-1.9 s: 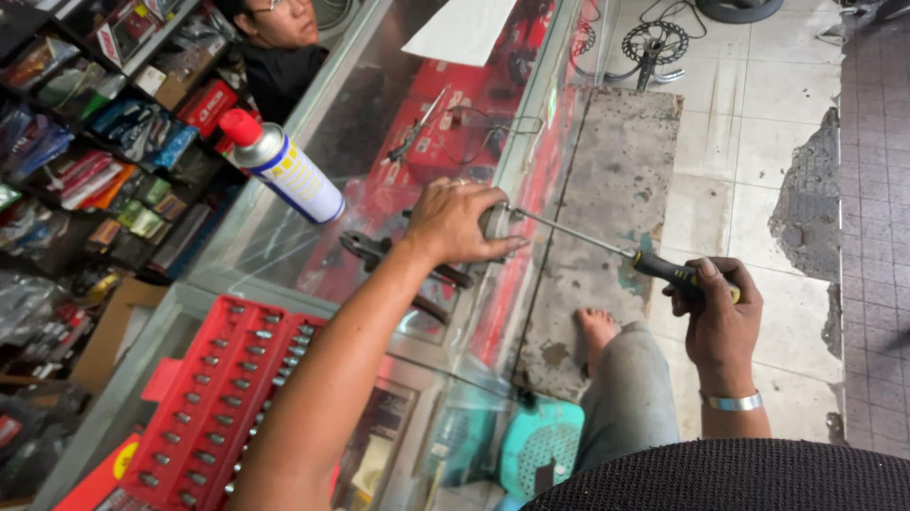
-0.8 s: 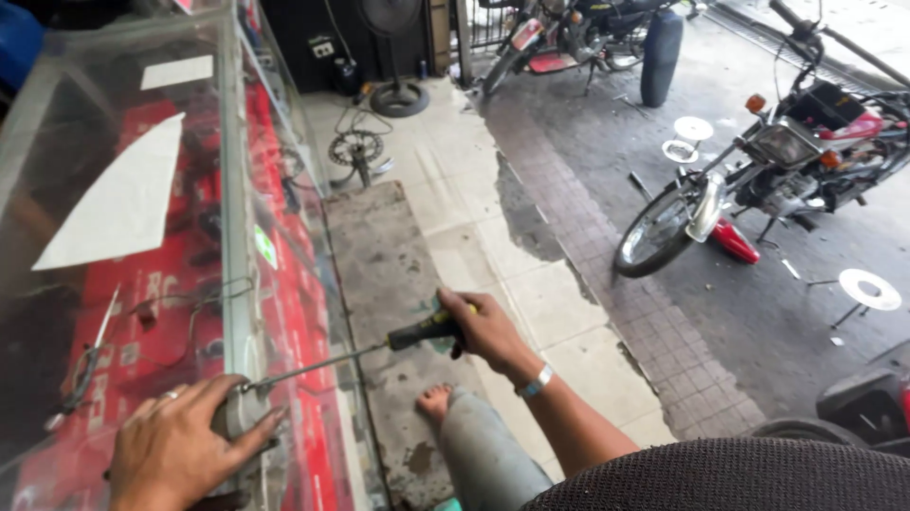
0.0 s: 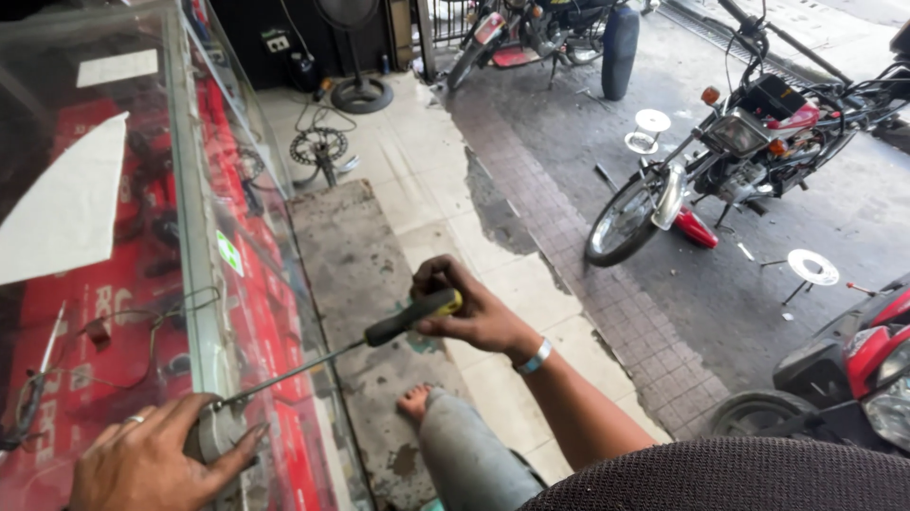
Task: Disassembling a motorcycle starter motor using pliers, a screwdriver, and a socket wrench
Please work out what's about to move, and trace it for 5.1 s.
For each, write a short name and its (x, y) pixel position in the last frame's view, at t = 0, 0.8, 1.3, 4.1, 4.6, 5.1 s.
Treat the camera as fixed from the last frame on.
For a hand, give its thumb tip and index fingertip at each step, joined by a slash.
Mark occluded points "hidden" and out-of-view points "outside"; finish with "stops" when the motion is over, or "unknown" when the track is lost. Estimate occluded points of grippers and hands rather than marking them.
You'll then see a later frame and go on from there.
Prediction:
black and yellow screwdriver: (358, 342) (362, 346) (390, 325) hidden (383, 443) outside
gray cylindrical starter motor: (196, 437) (197, 429) (210, 421) (196, 447) stops
left hand: (259, 435)/(208, 412) (248, 428)/(204, 399) (268, 427)/(220, 407) outside outside outside

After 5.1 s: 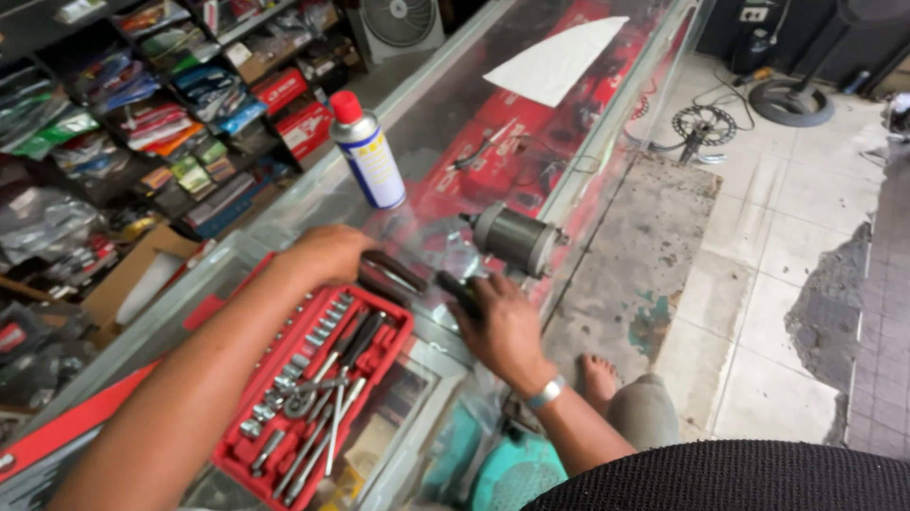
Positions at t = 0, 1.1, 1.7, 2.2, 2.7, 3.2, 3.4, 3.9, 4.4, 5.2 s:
open red socket set case: (291, 376) (291, 376) (291, 376) (267, 344) (267, 339) (267, 339) (267, 339) (259, 350) (229, 341) (212, 345)
red and black cardboard box: (64, 433) (64, 433) (64, 433) (64, 433) (58, 445) (35, 494) outside outside stops
left hand: (357, 272)/(380, 258) (433, 212)/(453, 194) (228, 266)/(219, 258) (160, 339)/(168, 330) (95, 368)/(104, 364) (38, 433)/(48, 424) (13, 453)/outside (128, 357)/(140, 347) (136, 314)/(145, 306) outside
right hand: (454, 316)/(467, 290) (669, 466)/(674, 452) (414, 463)/(421, 435) (309, 430)/(317, 366) (436, 404)/(442, 399) (538, 395)/(544, 391) (533, 405)/(538, 394) (303, 426)/(313, 392) (259, 413)/(278, 383) (505, 438)/(503, 427)

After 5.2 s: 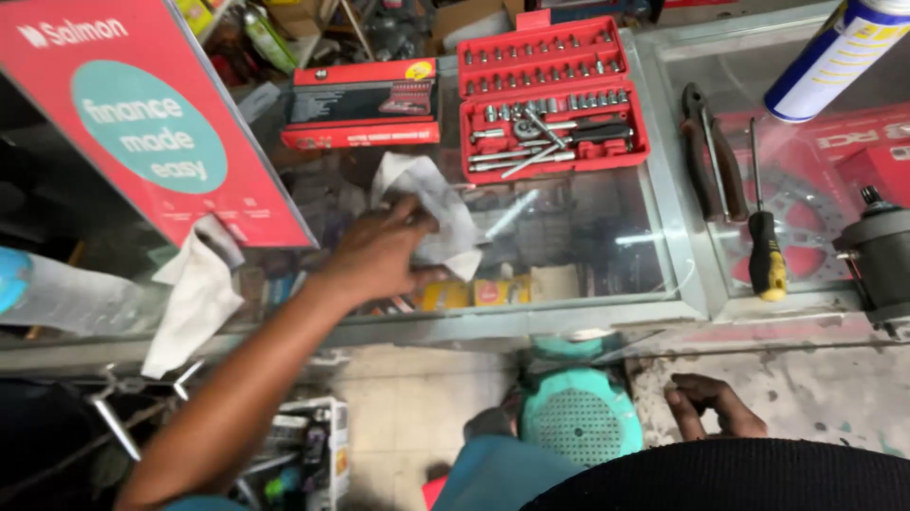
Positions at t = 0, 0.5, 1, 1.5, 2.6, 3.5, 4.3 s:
gray cylindrical starter motor: (882, 265) (882, 265) (882, 265) (882, 265) (882, 265) (890, 265) (473, 263)
stained white cloth: (429, 213) (411, 186) (472, 102) (519, 307) (526, 294) (537, 318) (537, 318)
left hand: (439, 271)/(429, 237) (385, 191)/(383, 176) (335, 32)/(362, 39) (398, 291)/(393, 301) (447, 279)/(460, 241) (460, 312)/(470, 262) (451, 298)/(464, 231)
right hand: (676, 390)/(679, 382) (646, 391)/(646, 377) (593, 296)/(598, 251) (578, 284)/(587, 260) (681, 278)/(717, 259) (875, 296)/(901, 254) (475, 301)/(490, 237)

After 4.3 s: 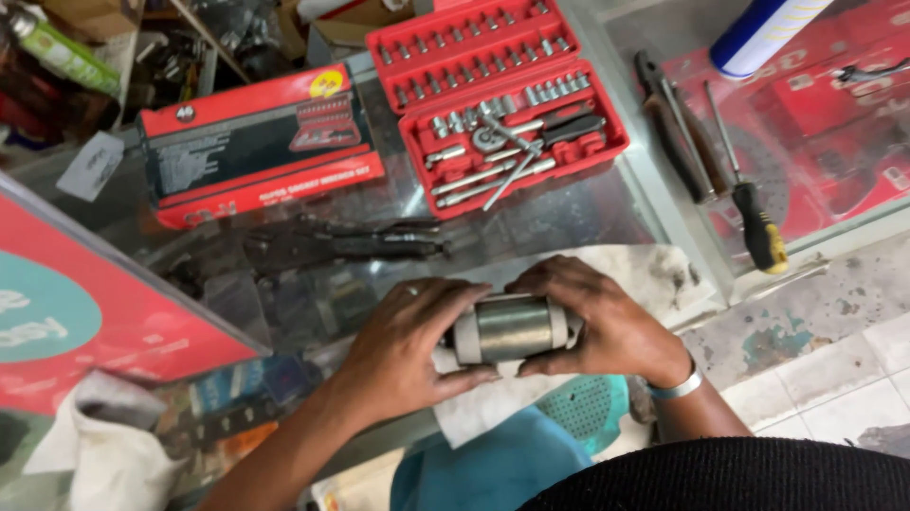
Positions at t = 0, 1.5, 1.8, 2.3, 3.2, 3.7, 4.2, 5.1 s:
long thin metal bolt: (512, 297) (521, 288) (523, 290) (521, 291) (527, 288) (529, 285) (530, 287) (540, 280)
right hand: (527, 372)/(518, 288) (574, 284)/(571, 280) (573, 290)/(573, 295) (565, 294)/(569, 289) (566, 292)/(571, 295) (573, 286)/(573, 294) (575, 287)/(566, 289) (581, 287)/(583, 287)

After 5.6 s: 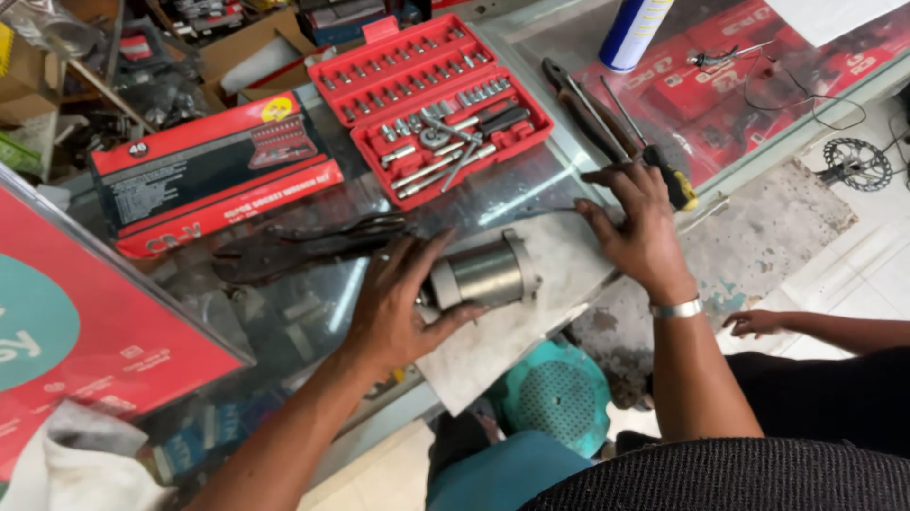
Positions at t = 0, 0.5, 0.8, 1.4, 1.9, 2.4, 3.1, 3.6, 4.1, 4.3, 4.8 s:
black and yellow screwdriver: (646, 145) (646, 145) (646, 145) (646, 145) (676, 145) (723, 185) (666, 233) (662, 234) (661, 237) stops
left hand: (477, 313)/(455, 238) (468, 288)/(460, 238) (482, 329)/(457, 239) (472, 312)/(438, 240) stops
right hand: (576, 208)/(588, 193) (535, 288)/(545, 295) (533, 288)/(542, 295) (569, 252)/(581, 250) (742, 165)/(749, 164) (839, 179)/(820, 183) (770, 186)/(748, 191) (765, 185)/(743, 193) (748, 186)/(734, 196) (739, 189)/(725, 200) (738, 187)/(724, 200)

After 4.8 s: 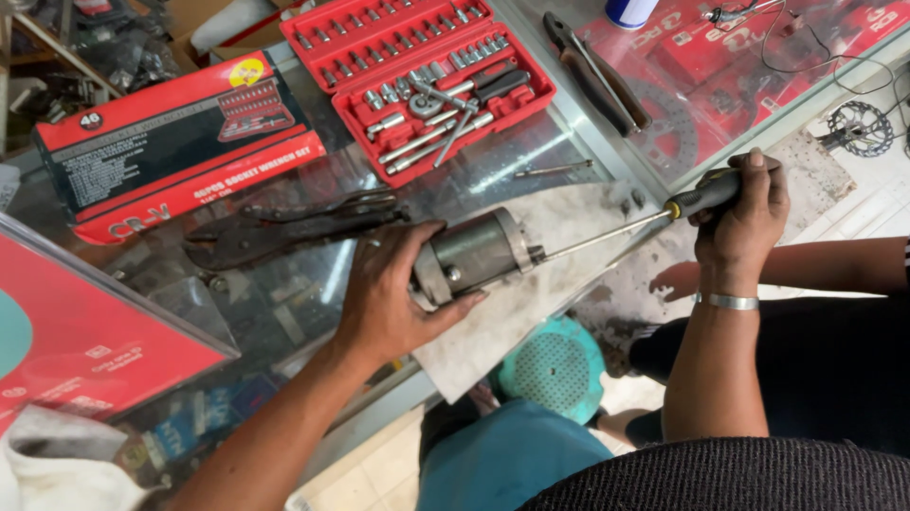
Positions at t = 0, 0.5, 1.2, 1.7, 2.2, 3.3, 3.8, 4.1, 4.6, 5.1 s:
black and yellow screwdriver: (665, 213) (679, 214) (671, 217) (673, 220) (677, 222) (664, 218) (750, 101) (663, 89) (623, 107) (623, 107)
left hand: (478, 295)/(441, 226) (479, 298)/(441, 227) (486, 310)/(439, 231) (485, 310)/(440, 232) (483, 309)/(439, 232) (481, 312)/(438, 233) (481, 311)/(438, 234) (481, 309)/(438, 234) (474, 317)/(442, 233) (474, 322)/(440, 231)
right hand: (758, 157)/(740, 171) (773, 167)/(760, 142) (729, 186)/(750, 159) (774, 171)/(741, 160) (769, 192)/(748, 151) (750, 177)/(730, 171) (813, 141)/(783, 139) (704, 118)/(724, 111) (545, 284)/(551, 264) (534, 280)/(535, 274)

